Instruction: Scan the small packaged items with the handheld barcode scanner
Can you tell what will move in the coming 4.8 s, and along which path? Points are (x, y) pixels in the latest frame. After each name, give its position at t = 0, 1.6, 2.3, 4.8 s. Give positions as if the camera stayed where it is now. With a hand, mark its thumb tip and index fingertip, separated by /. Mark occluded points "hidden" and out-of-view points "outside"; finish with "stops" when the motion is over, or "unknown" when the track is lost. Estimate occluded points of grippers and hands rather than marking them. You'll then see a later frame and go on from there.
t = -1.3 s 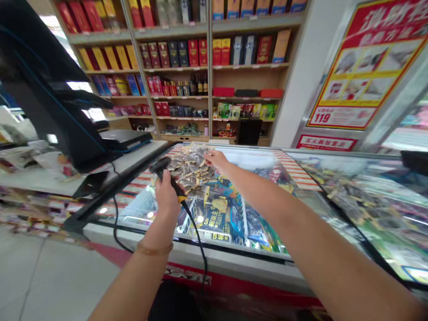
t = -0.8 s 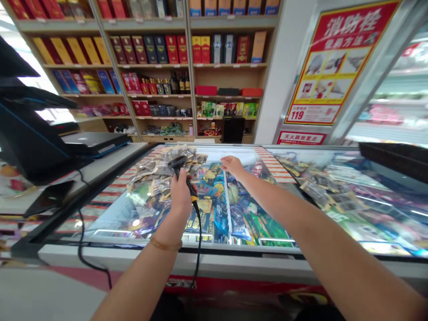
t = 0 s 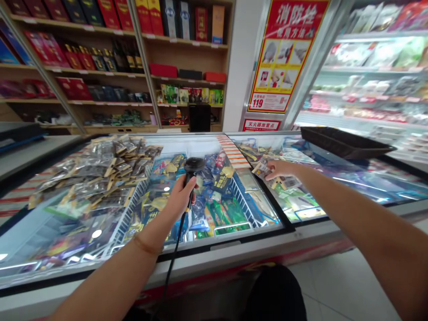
black handheld barcode scanner: (193, 174) (194, 175) (25, 175) (195, 176)
small clear snack packet with tan header: (262, 169) (212, 155) (114, 148) hidden
left hand: (197, 178)/(194, 183) (197, 181)/(195, 186) (27, 174)/(49, 183) (197, 183)/(195, 188)
right hand: (268, 179)/(269, 171) (210, 155)/(211, 154) (117, 145)/(123, 142) (207, 152)/(207, 151)

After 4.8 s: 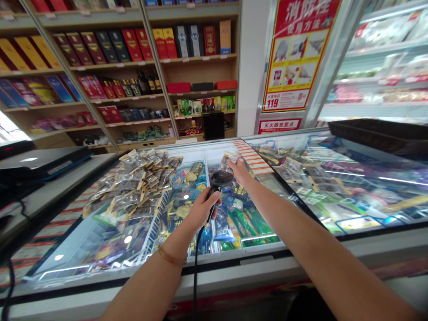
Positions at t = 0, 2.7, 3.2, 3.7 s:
black handheld barcode scanner: (218, 185) (204, 187) (213, 188) (211, 189)
small clear snack packet with tan header: hidden (241, 153) (224, 165) (224, 164)
left hand: (221, 192)/(218, 197) (208, 189)/(207, 196) (214, 195)/(212, 200) (214, 193)/(211, 199)
right hand: (226, 159)/(226, 158) (239, 157)/(239, 154) (224, 162)/(222, 161) (225, 161)/(226, 163)

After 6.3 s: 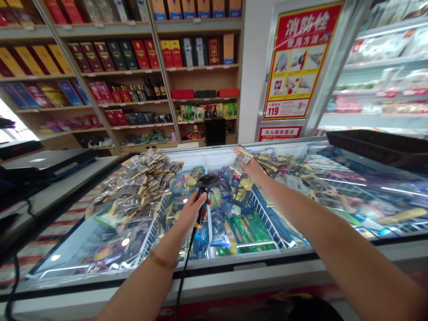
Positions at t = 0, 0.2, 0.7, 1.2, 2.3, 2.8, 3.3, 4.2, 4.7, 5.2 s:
black handheld barcode scanner: (206, 187) (209, 192) (212, 192) (204, 188) (167, 183) (218, 185) (213, 186) (218, 188) (227, 191) (190, 183)
small clear snack packet with tan header: hidden (225, 170) (226, 171) (227, 170) hidden (169, 186) stops
small clear snack packet with tan header: hidden hidden hidden hidden hidden hidden (294, 169) (234, 173) (234, 171) (229, 172)
left hand: (208, 193)/(207, 199) (211, 197)/(209, 202) (213, 198)/(211, 203) (207, 194)/(206, 200) (172, 185)/(174, 192) (224, 188)/(221, 193) (217, 189)/(215, 195) (222, 192)/(220, 199) (231, 199)/(227, 203) (194, 183)/(195, 190)

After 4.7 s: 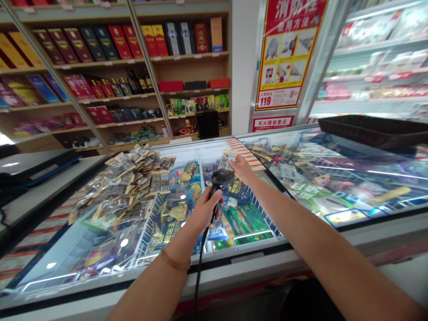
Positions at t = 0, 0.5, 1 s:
black handheld barcode scanner: (219, 183) (178, 177) (87, 198)
small clear snack packet with tan header: (227, 162) (222, 164) (155, 180)
left hand: (223, 191)/(220, 195) (182, 176)/(186, 185) (92, 198)/(102, 206)
right hand: (229, 161)/(230, 160) (224, 161)/(226, 163) (154, 173)/(156, 176)

